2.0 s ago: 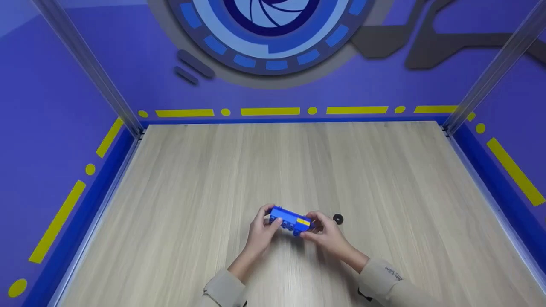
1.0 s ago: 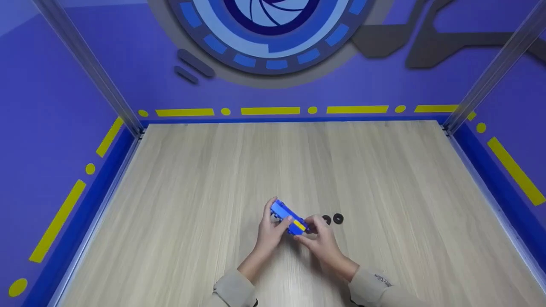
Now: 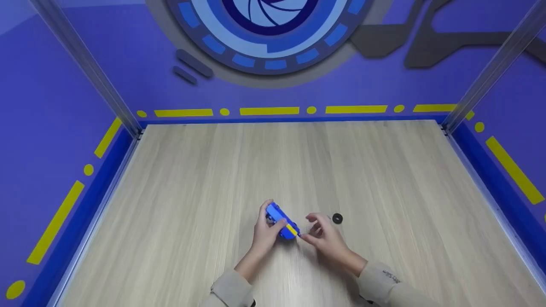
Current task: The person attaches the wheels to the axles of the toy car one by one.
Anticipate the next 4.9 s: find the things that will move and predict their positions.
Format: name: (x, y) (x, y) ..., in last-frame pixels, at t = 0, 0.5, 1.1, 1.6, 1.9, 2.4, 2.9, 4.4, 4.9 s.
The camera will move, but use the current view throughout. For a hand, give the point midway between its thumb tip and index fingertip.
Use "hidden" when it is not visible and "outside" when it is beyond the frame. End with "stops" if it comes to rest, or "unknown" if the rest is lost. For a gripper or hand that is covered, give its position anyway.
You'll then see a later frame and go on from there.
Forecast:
black toy wheel: (337, 218) (337, 218) (341, 219) (342, 220) (342, 220) (341, 220) (336, 210) (311, 218) (305, 223)
right hand: (306, 229) (324, 221) (337, 218) (343, 222) (343, 223) (343, 222) (336, 214) (312, 223) (306, 226)

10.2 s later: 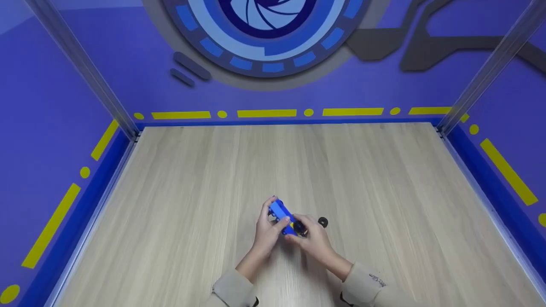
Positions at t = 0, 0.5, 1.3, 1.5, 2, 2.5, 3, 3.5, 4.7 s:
blue toy car body: (283, 218) (285, 219) (279, 221) (279, 221) (280, 222) (281, 222) (281, 223) (284, 226) (294, 232)
black toy wheel: (299, 227) (298, 228) (291, 229) (291, 230) (291, 230) (293, 230) (293, 231) (296, 234) (304, 243)
black toy wheel: (322, 222) (322, 222) (322, 222) (322, 222) (322, 222) (323, 222) (323, 221) (319, 214) (302, 215)
left hand: (284, 209) (285, 210) (279, 210) (279, 211) (280, 212) (281, 212) (282, 213) (285, 214) (297, 219)
right hand: (291, 228) (290, 229) (305, 229) (312, 226) (324, 222) (323, 223) (323, 225) (319, 217) (302, 219)

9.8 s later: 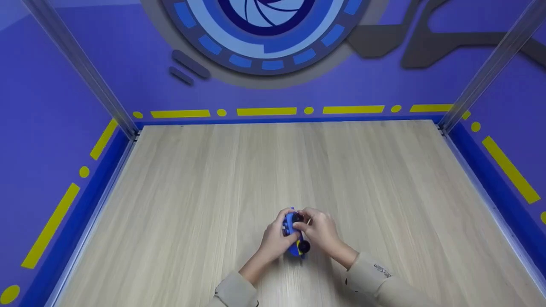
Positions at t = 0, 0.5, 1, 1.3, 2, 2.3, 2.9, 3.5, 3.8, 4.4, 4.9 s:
blue toy car body: (293, 235) (294, 235) (293, 237) (293, 238) (293, 239) (293, 238) (293, 238) (294, 236) (292, 233) (288, 223) (289, 230)
black toy wheel: (297, 219) (298, 220) (298, 221) (297, 222) (297, 224) (297, 224) (298, 223) (300, 222) (301, 222) (301, 226) (299, 236)

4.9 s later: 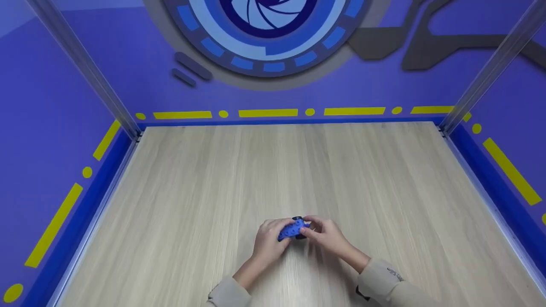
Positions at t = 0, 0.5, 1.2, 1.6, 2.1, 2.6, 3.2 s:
blue toy car body: (290, 230) (290, 231) (289, 229) (289, 227) (295, 219) (298, 203) (301, 197)
black toy wheel: (300, 236) (300, 237) (298, 238) (299, 236) (306, 227) (309, 212) (312, 207)
left hand: (296, 231) (296, 231) (298, 231) (294, 228) (288, 221) (292, 204) (294, 196)
right hand: (304, 227) (304, 228) (302, 230) (305, 229) (313, 221) (316, 206) (318, 199)

